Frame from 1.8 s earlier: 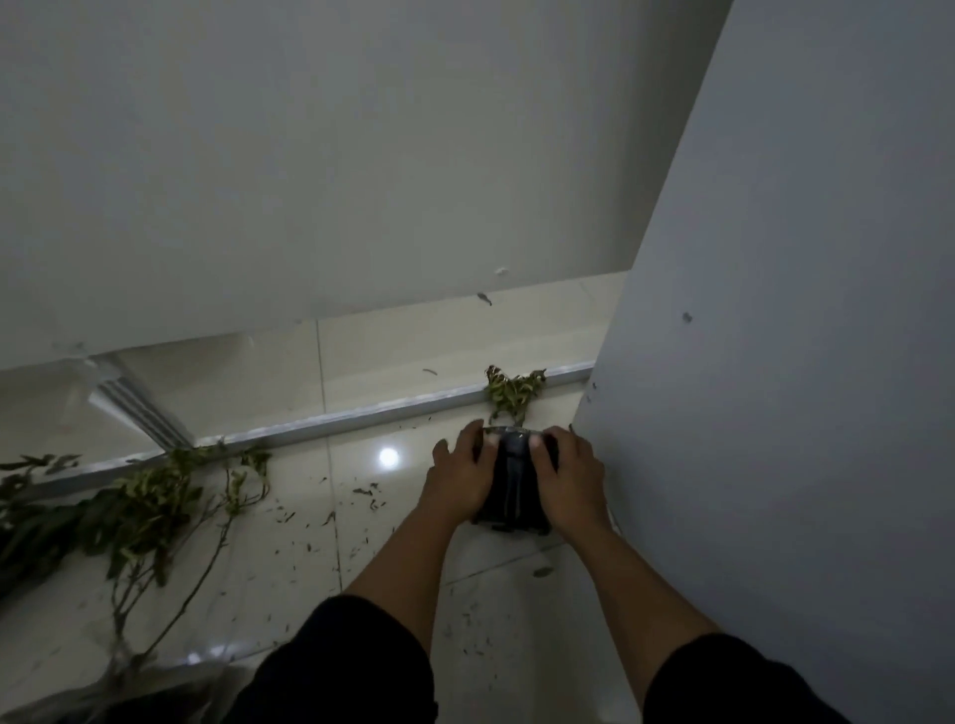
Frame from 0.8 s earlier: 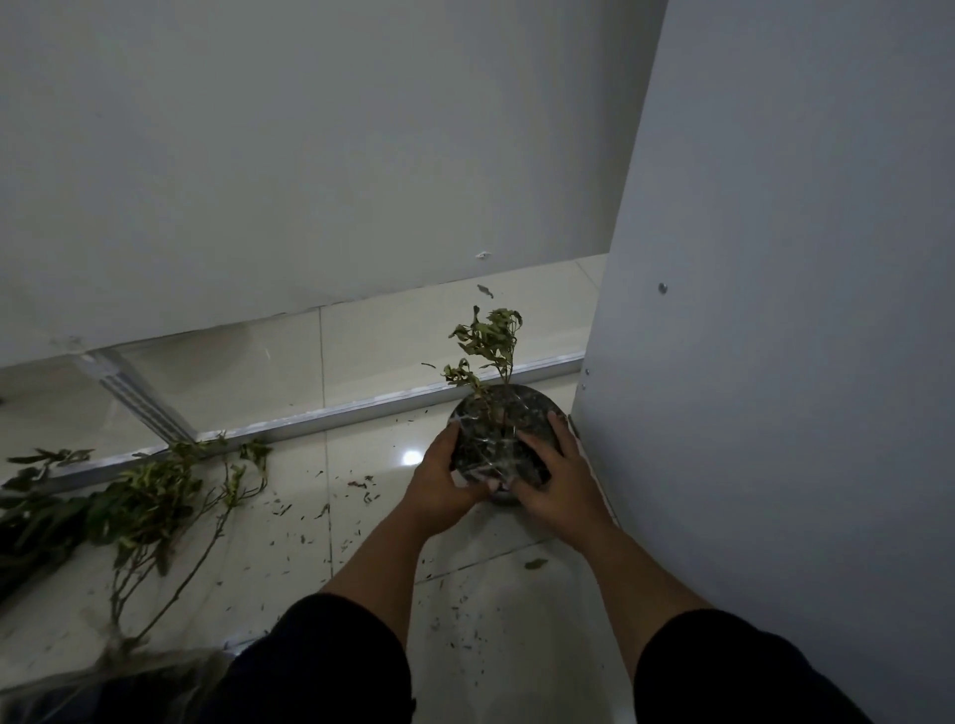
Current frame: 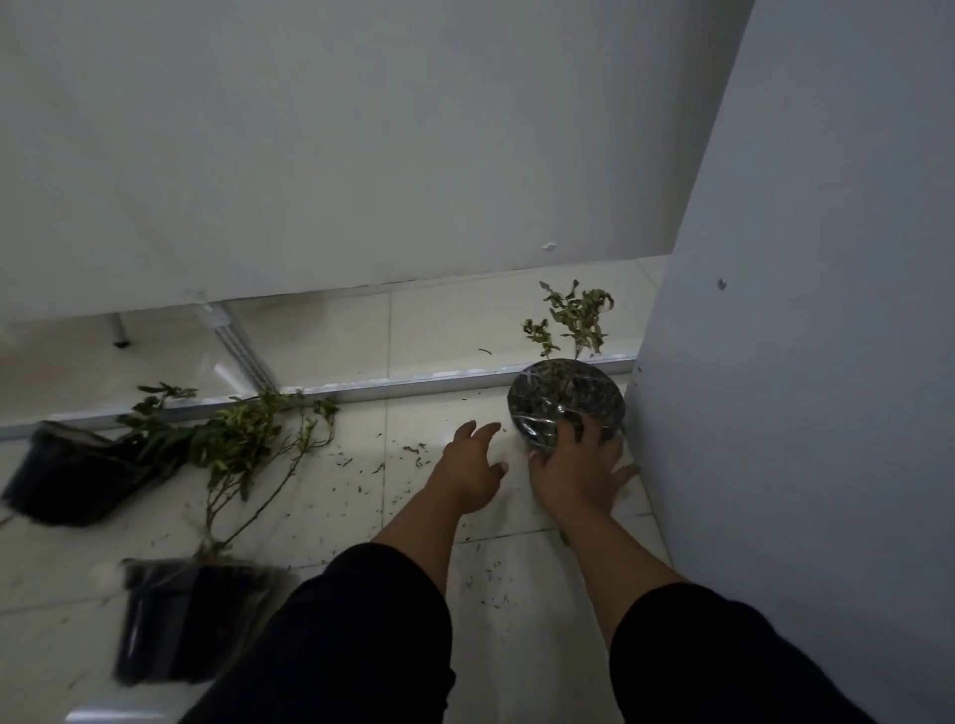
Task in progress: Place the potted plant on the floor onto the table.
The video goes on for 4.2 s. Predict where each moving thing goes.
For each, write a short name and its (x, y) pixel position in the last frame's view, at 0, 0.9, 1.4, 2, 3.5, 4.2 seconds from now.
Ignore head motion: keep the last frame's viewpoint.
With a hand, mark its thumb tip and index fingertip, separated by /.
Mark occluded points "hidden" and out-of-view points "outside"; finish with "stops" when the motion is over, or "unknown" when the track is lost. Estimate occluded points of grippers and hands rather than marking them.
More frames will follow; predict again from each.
tall twiggy plant in black pot: (200, 594) (222, 584) (215, 618) (359, 515) (404, 497) (409, 492)
fern-like leafy plant in black pot: (87, 472) (87, 472) (87, 472) (87, 472) (87, 472) (319, 408)
left hand: (507, 461)/(494, 418) (119, 557)/(123, 548) (146, 594)/(133, 591) (315, 578)/(308, 508) (395, 544)/(366, 487) (264, 462)/(275, 425)
right hand: (538, 452)/(562, 416) (213, 552)/(244, 538) (228, 585)/(226, 607) (378, 522)/(373, 485) (417, 472)/(422, 471) (273, 485)/(282, 456)

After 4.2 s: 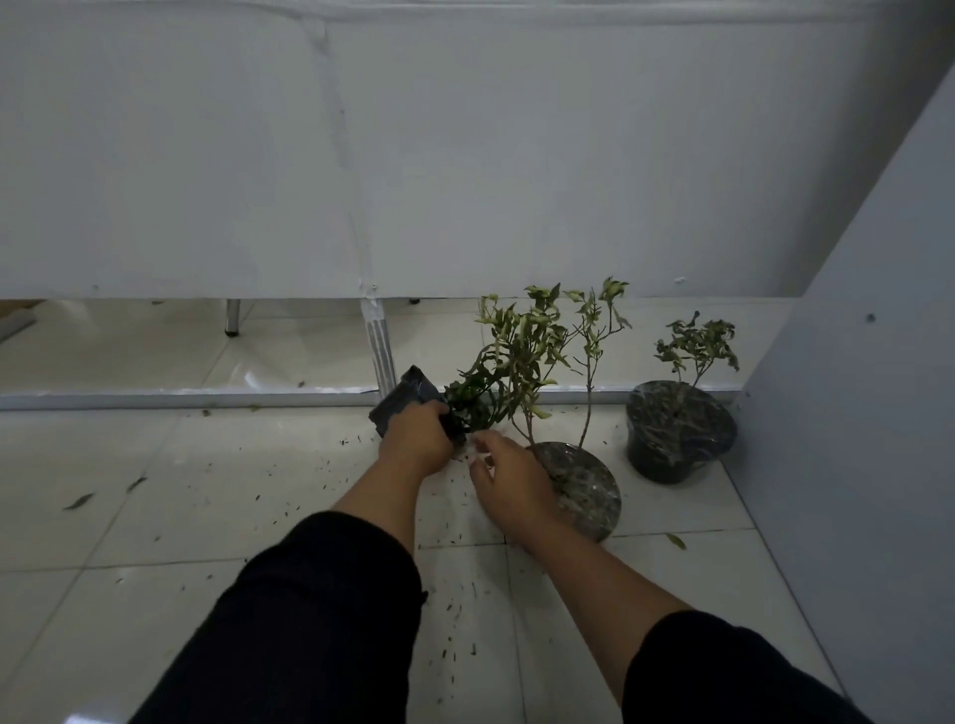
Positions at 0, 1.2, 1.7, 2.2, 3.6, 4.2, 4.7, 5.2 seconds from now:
fern-like leafy plant in black pot: (422, 408) (365, 420) (370, 418) (374, 430) (365, 408) (376, 429) (388, 453) (388, 453)
left hand: (446, 436)/(447, 407) (414, 437)/(400, 430) (485, 373)/(471, 331) (472, 377)/(485, 366) (426, 369)/(443, 348) (457, 397)/(460, 372) (578, 546)/(523, 452) (602, 521)/(537, 440)
right hand: (471, 451)/(469, 430) (473, 413)/(488, 388) (490, 365)/(483, 344) (519, 363)/(515, 352) (532, 345)/(529, 338) (554, 395)/(568, 366) (548, 458)/(548, 451) (581, 453)/(577, 441)

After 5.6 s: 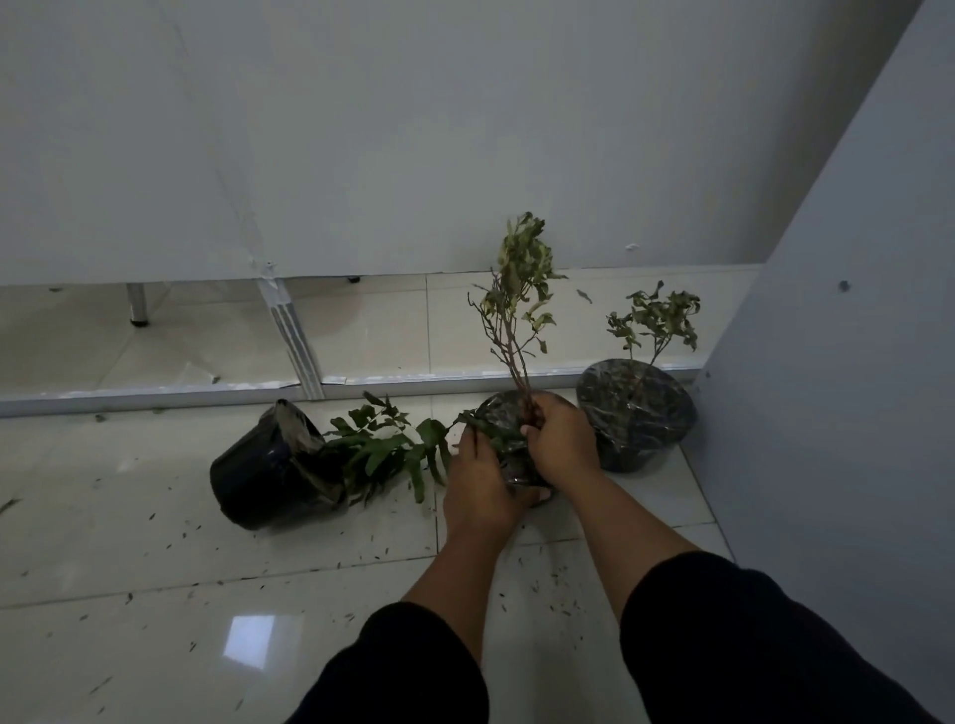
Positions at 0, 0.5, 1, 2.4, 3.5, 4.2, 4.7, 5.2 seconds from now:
fern-like leafy plant in black pot: (289, 464) (289, 464) (271, 468) (293, 449) (295, 438) (312, 425) stops
left hand: (550, 494)/(487, 427) (508, 496)/(462, 424) (362, 443)/(357, 441) (236, 488)/(228, 475) (318, 476)/(311, 456) (613, 426)/(600, 388) (601, 421)/(578, 381) (625, 388)/(597, 364)
right hand: (524, 427)/(518, 405) (517, 440)/(537, 399) (422, 484)/(422, 453) (345, 479)/(339, 476) (386, 455)/(383, 417) (662, 428)/(668, 393) (659, 416)/(682, 385) (662, 384)/(678, 373)

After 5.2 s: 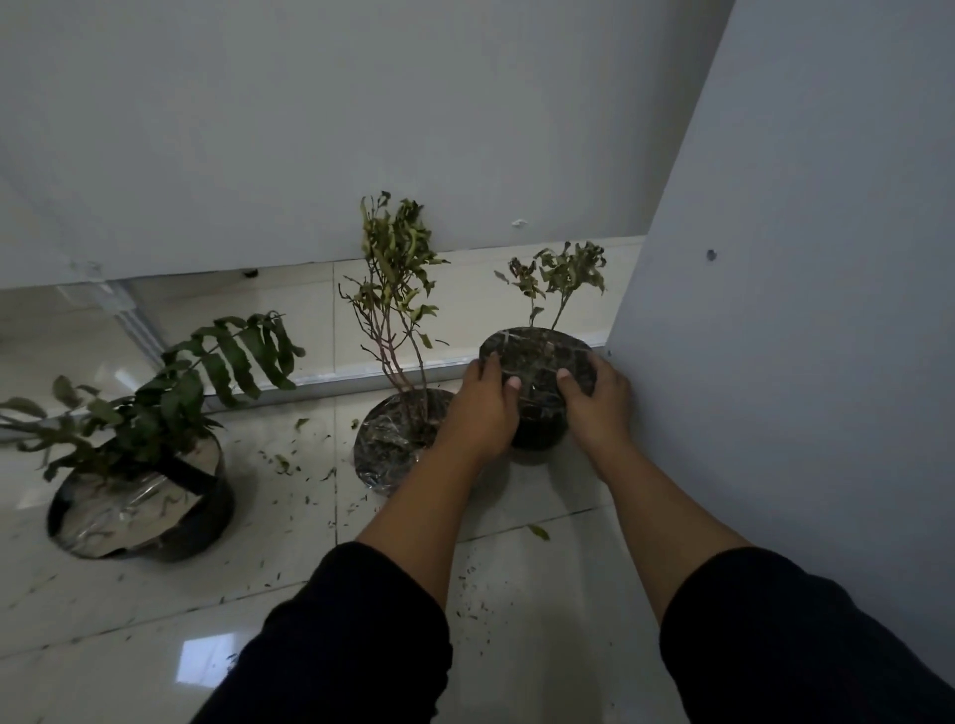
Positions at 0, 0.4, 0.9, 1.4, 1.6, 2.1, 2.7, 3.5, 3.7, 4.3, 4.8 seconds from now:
short wilted plant in black pot: (537, 370) (532, 327) outside hidden hidden hidden hidden outside outside outside outside
left hand: (516, 376)/(491, 352) (488, 348)/(456, 294) unknown
right hand: (554, 368)/(576, 355) (511, 360)/(586, 302) unknown

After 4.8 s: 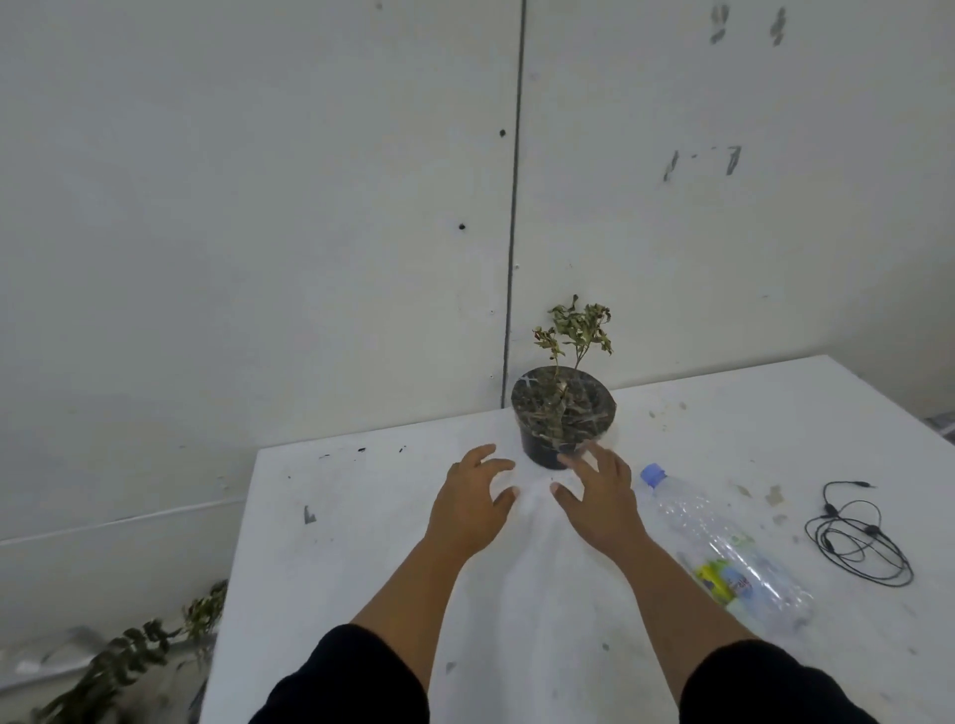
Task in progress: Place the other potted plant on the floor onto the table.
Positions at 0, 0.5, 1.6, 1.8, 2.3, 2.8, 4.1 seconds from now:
tall twiggy plant in black pot: (206, 657) (206, 657) (206, 657) (206, 657) (204, 707) (229, 692) outside
left hand: (516, 484)/(512, 457) (127, 665)/(147, 609) outside outside outside/(185, 702) outside/(213, 690) outside
right hand: (553, 481)/(565, 449) (216, 630)/(246, 567) outside outside/(101, 695) (207, 723)/(220, 687) (236, 705)/(242, 673) outside

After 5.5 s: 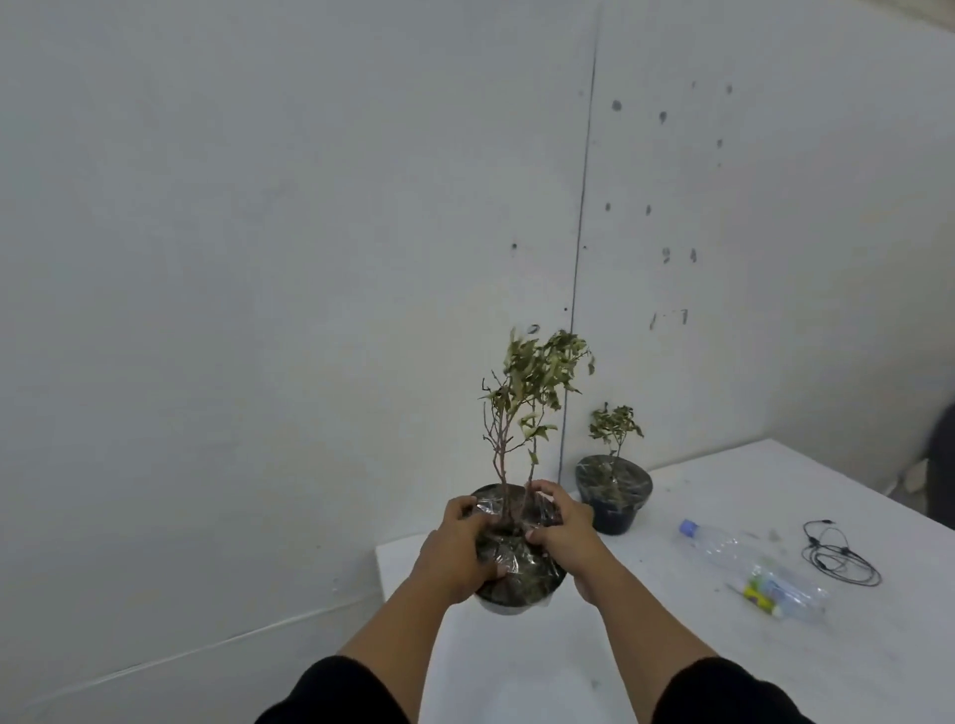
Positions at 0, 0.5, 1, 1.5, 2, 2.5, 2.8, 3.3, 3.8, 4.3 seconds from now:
tall twiggy plant in black pot: (515, 533) (558, 529) (542, 507) (540, 502) (543, 500) (546, 502) (546, 502) (546, 502) hidden hidden
left hand: (507, 570)/(497, 518) (555, 556)/(544, 523) (541, 517)/(531, 497) (542, 510)/(526, 495) (539, 530)/(531, 512) (450, 567)/(442, 536) (266, 659)/(262, 613) outside outside outside
right hand: (533, 540)/(523, 487) (579, 530)/(578, 506) (561, 503)/(560, 485) (554, 502)/(555, 479) (558, 525)/(557, 507) (492, 544)/(494, 524) (360, 618)/(367, 581) (120, 722)/(132, 662) outside outside

